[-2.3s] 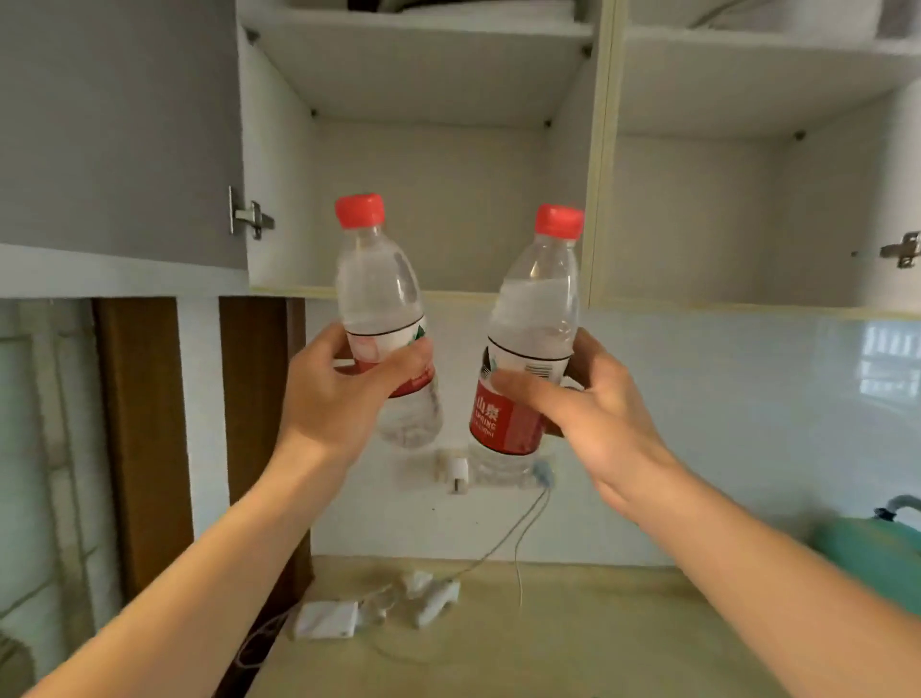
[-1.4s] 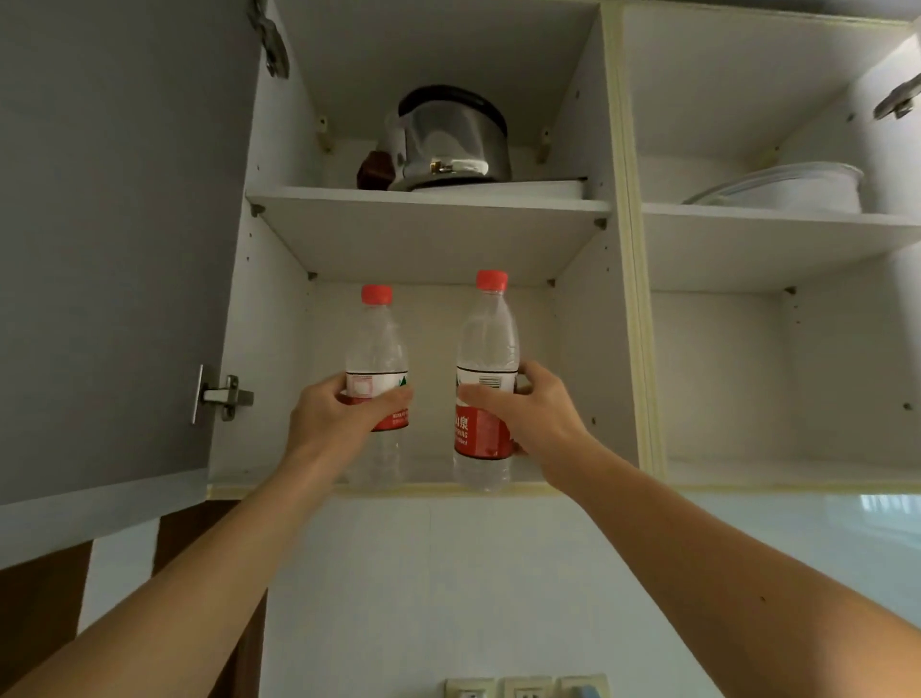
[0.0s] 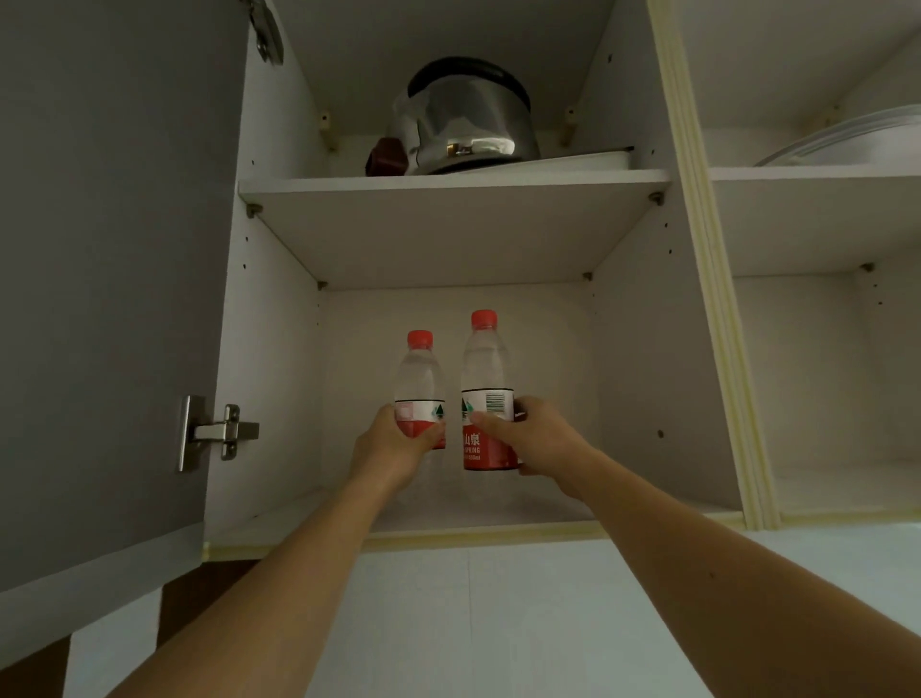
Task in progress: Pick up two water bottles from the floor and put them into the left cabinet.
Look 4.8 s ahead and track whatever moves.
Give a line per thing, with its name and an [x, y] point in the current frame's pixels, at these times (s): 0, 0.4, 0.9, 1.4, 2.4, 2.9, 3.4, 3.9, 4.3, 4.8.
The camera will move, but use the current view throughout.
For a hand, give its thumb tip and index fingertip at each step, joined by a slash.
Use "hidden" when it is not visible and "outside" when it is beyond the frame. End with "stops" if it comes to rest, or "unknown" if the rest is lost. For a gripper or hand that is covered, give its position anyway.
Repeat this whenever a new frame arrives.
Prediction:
left hand: [442, 421]/[416, 413] [490, 418]/[458, 392] outside unknown
right hand: [472, 413]/[486, 408] [621, 482]/[616, 424] outside unknown

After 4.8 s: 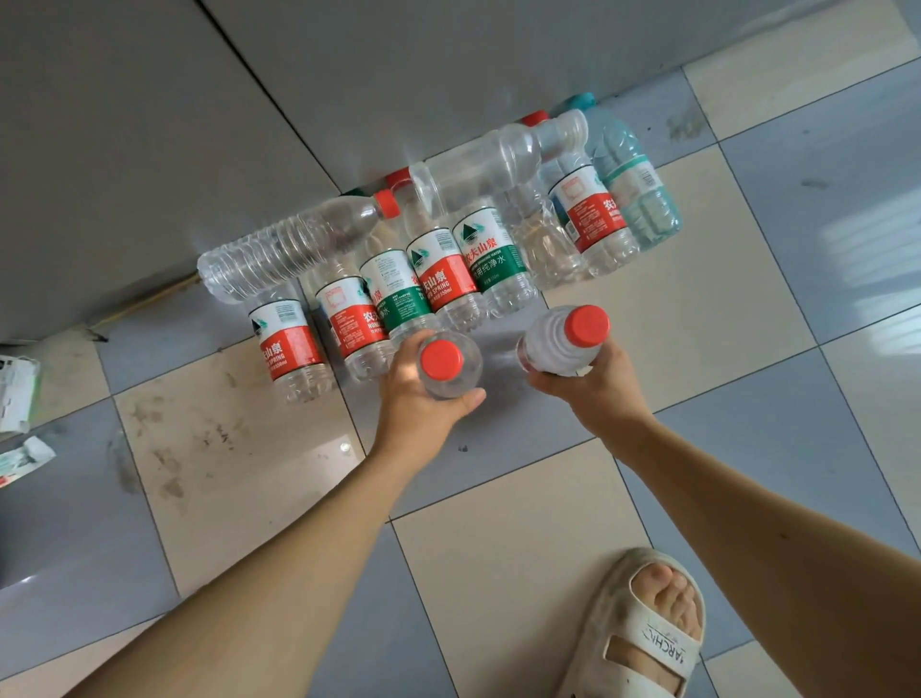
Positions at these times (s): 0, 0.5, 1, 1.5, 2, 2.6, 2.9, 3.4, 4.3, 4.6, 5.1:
red-capped water bottle with landscape label: [448, 366] [407, 338] hidden hidden hidden hidden hidden hidden hidden hidden hidden
red-capped water bottle with landscape label: [561, 343] [576, 309] hidden hidden hidden hidden hidden hidden hidden hidden hidden
left hand: [488, 394]/[444, 343] [441, 389]/[403, 335] unknown
right hand: [528, 379]/[553, 326] [540, 384]/[571, 315] unknown

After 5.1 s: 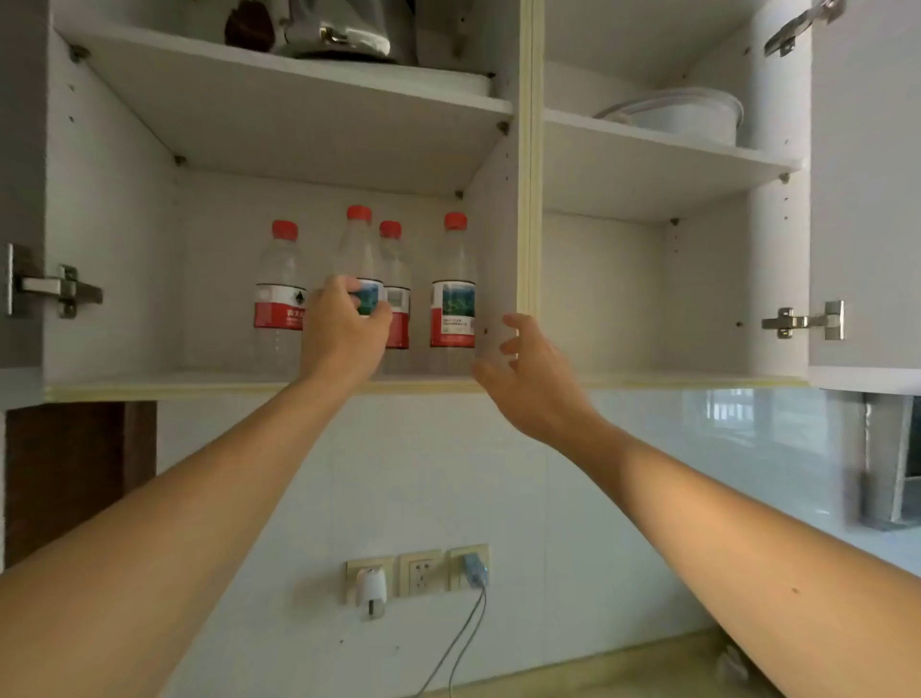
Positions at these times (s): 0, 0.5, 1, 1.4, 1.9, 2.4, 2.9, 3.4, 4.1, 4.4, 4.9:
left hand: [383, 298]/[364, 285] [620, 639]/[626, 628] outside outside outside outside unknown
right hand: [480, 357]/[495, 320] outside/[727, 628] outside unknown

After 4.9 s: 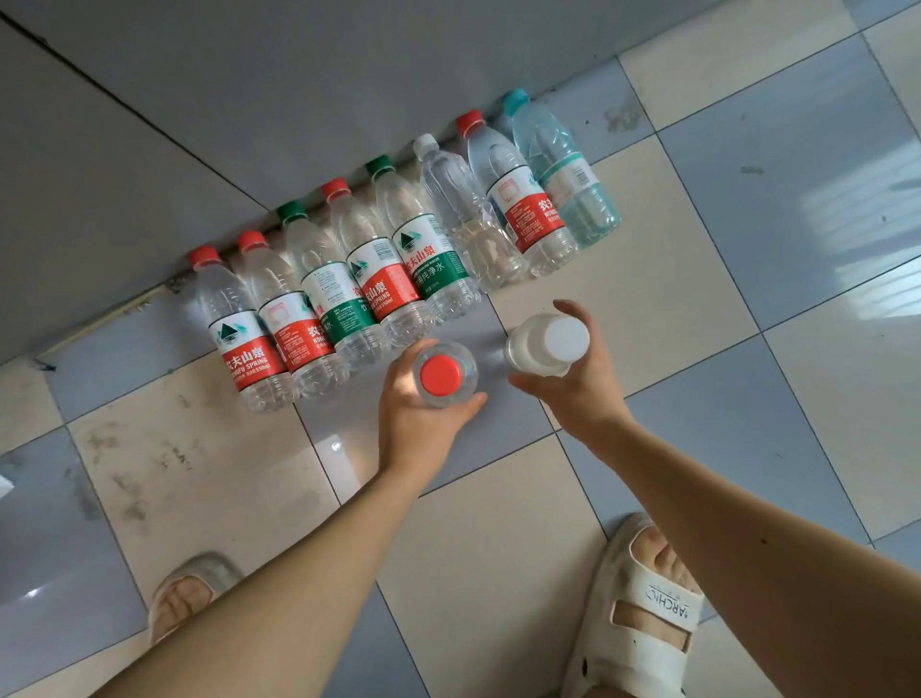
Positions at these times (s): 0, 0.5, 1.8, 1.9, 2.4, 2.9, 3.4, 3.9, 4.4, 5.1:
left hand: [484, 399]/[443, 347] [473, 412]/[444, 370] unknown
right hand: [510, 381]/[554, 307] [507, 401]/[545, 329] unknown

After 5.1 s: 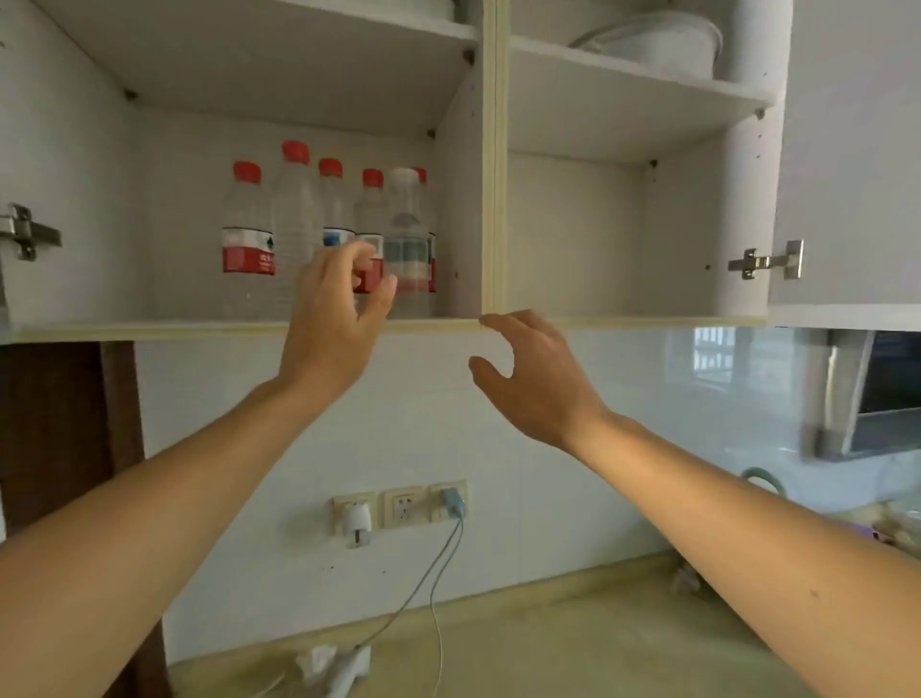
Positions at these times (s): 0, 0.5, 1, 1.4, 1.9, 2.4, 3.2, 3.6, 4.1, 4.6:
left hand: [389, 272]/[373, 251] [594, 674]/[594, 676] outside outside outside outside outside outside outside outside
right hand: [475, 356]/[482, 319] outside outside outside outside outside outside outside outside outside

